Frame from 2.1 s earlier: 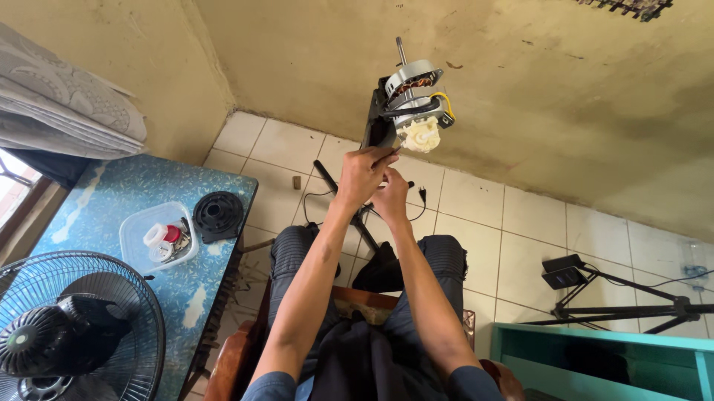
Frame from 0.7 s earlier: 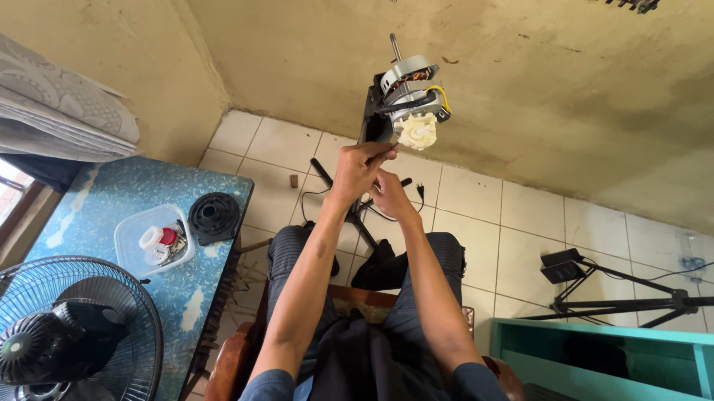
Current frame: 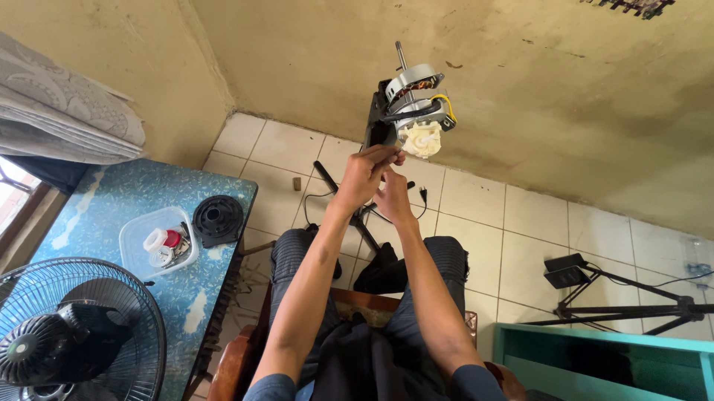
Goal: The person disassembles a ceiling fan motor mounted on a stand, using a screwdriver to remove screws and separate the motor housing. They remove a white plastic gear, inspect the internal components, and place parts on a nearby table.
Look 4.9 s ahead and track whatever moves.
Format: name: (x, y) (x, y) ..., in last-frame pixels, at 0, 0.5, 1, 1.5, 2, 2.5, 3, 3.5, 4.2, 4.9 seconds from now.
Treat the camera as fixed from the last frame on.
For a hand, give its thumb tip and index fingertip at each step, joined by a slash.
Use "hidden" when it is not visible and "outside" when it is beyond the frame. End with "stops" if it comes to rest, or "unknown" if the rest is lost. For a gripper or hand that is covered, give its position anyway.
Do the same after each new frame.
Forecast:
left hand: (387, 160)/(397, 149) (395, 152)/(395, 145) (403, 157)/(398, 147) (401, 158)/(397, 147) (391, 156)/(391, 144) stops

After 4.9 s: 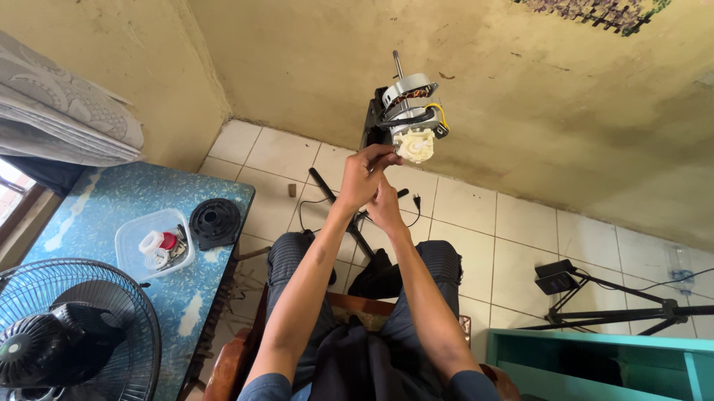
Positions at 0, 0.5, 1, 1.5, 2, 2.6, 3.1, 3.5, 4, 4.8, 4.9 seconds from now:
red-handled screwdriver: hidden hidden (377, 188) (377, 189) (375, 190) (364, 203) (366, 202) (368, 201) hidden hidden hidden
right hand: (368, 193)/(371, 170) (367, 194)/(367, 177) (364, 193)/(366, 180) (363, 192)/(370, 179) (362, 195)/(368, 185) (378, 195)/(392, 164) (389, 159)/(428, 142) (396, 157)/(425, 140) (401, 153)/(429, 138) (392, 154)/(425, 142) (393, 155)/(426, 144)

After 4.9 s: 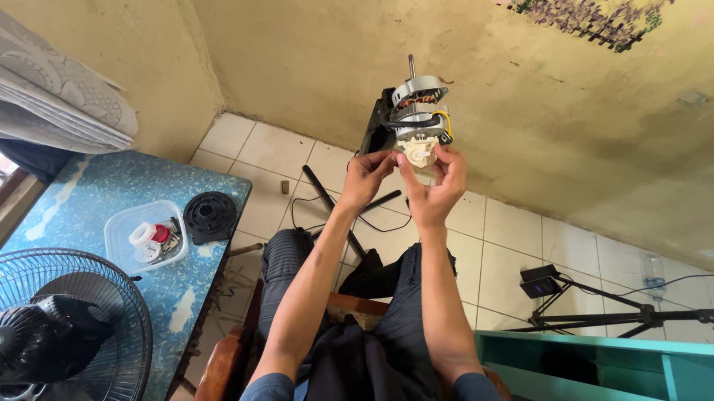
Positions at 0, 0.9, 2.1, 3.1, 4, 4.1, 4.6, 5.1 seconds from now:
cream plastic gearbox: (418, 151) (420, 146) (415, 142) (422, 170) (263, 196) (226, 194) (155, 190) (148, 196)
red-handled screwdriver: hidden hidden (351, 199) hidden (230, 254) (192, 263) (152, 277) (147, 270)
left hand: (393, 157)/(400, 157) (393, 152)/(400, 155) (395, 153)/(397, 154) (385, 166)/(390, 164) (222, 202)/(234, 189) (187, 211)/(195, 197) (135, 222)/(138, 209) (133, 223)/(135, 211)
right hand: (401, 156)/(434, 147) (408, 149)/(432, 134) (401, 151)/(428, 129) (434, 177)/(425, 149) (308, 186)/(255, 167) (273, 185)/(230, 160) (187, 190)/(168, 165) (166, 198)/(168, 173)

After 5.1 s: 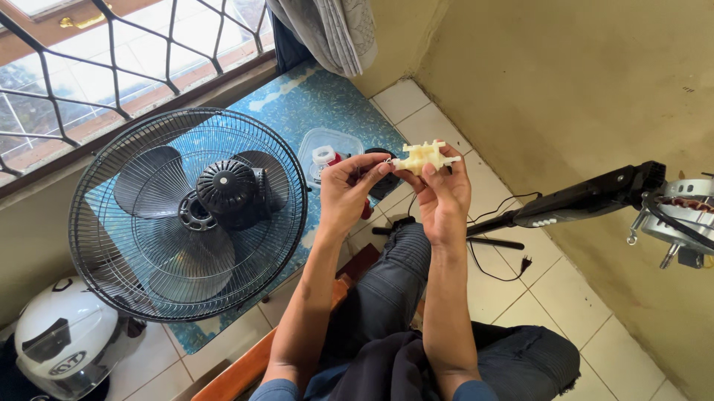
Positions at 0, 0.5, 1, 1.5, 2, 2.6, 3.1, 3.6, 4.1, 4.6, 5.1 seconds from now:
cream plastic gearbox: (425, 158) (424, 157) (423, 155) (418, 155) (394, 154) (345, 167) stops
red-handled screwdriver: (366, 207) (366, 204) (362, 203) (358, 203) (354, 203) (332, 244) (339, 238) (392, 197) (545, 241) (639, 335) (657, 303)
left hand: (385, 166)/(387, 156) (391, 170)/(390, 157) (387, 168)/(389, 154) (386, 169)/(383, 148) (365, 174)/(364, 164) (313, 178)/(333, 177) (318, 171)/(337, 169) (376, 164)/(394, 158) (553, 253)/(571, 248) (609, 254)/(620, 232) (667, 226)/(684, 219)
right hand: (429, 166)/(436, 144) (426, 167)/(436, 143) (423, 166)/(435, 142) (418, 163)/(431, 142) (394, 162)/(405, 141) (338, 164)/(357, 164) (353, 170)/(357, 168) (396, 196)/(392, 202) (552, 253)/(536, 254) (645, 314)/(635, 312) (661, 269)/(659, 269)

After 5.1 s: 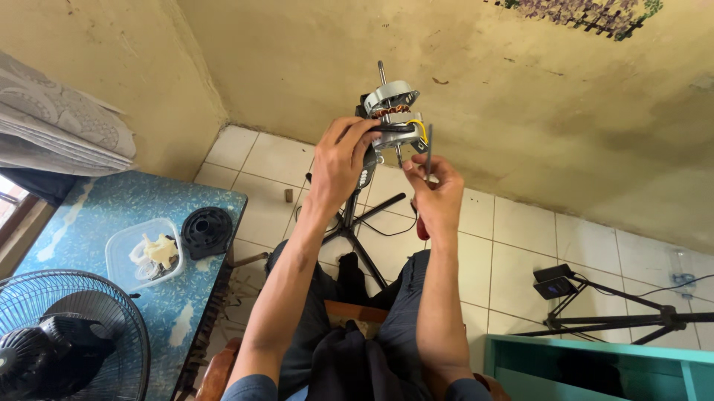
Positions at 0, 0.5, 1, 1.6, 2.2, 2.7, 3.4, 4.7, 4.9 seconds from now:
red-handled screwdriver: (426, 187) (432, 176) (447, 172) (450, 166) (431, 172) (438, 171) (410, 185) (419, 188) (422, 186)
left hand: (371, 134)/(374, 122) (379, 110)/(377, 86) (393, 114)/(373, 64) (399, 118)/(363, 57) (379, 111)/(376, 90) (376, 113)/(374, 90) (377, 107)/(375, 88) (377, 112)/(376, 89) (379, 114)/(377, 94)
right hand: (407, 162)/(413, 161) (419, 153)/(412, 157) (434, 148)/(425, 156) (435, 140)/(426, 151) (418, 146)/(410, 161) (427, 142)/(417, 161) (402, 157)/(389, 168) (410, 159)/(398, 171) (411, 156)/(400, 169)

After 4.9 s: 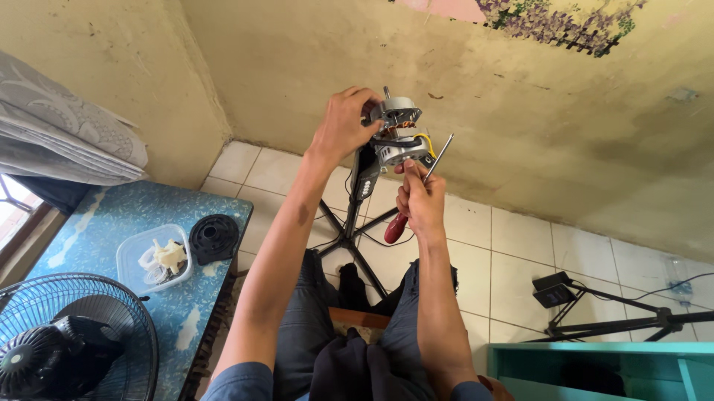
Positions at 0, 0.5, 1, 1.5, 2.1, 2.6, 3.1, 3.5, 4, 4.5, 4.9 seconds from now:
red-handled screwdriver: (419, 189) (416, 194) (415, 196) (421, 196) (430, 192) (408, 197) (416, 197) (423, 194) (453, 173) (454, 168) (448, 179)
metal fan motor: (399, 131) (402, 138) (402, 138) (402, 135) (407, 135) (402, 136) (403, 136) (405, 137) stops
left hand: (380, 124)/(378, 105) (383, 123)/(380, 107) (381, 123)/(378, 110) (381, 122)/(374, 111) (384, 122)/(378, 109) (382, 122)/(377, 110) (384, 124)/(376, 111) (386, 124)/(377, 113) (394, 142)/(381, 127) (357, 109)/(354, 97) (369, 99)/(374, 95)
right hand: (409, 162)/(399, 174) (407, 166)/(395, 181) (407, 169)/(393, 184) (411, 167)/(399, 182) (419, 165)/(410, 183) (399, 169)/(388, 186) (405, 171)/(396, 188) (414, 167)/(404, 184) (447, 147)/(437, 166) (445, 145)/(436, 159) (437, 154)/(426, 167)

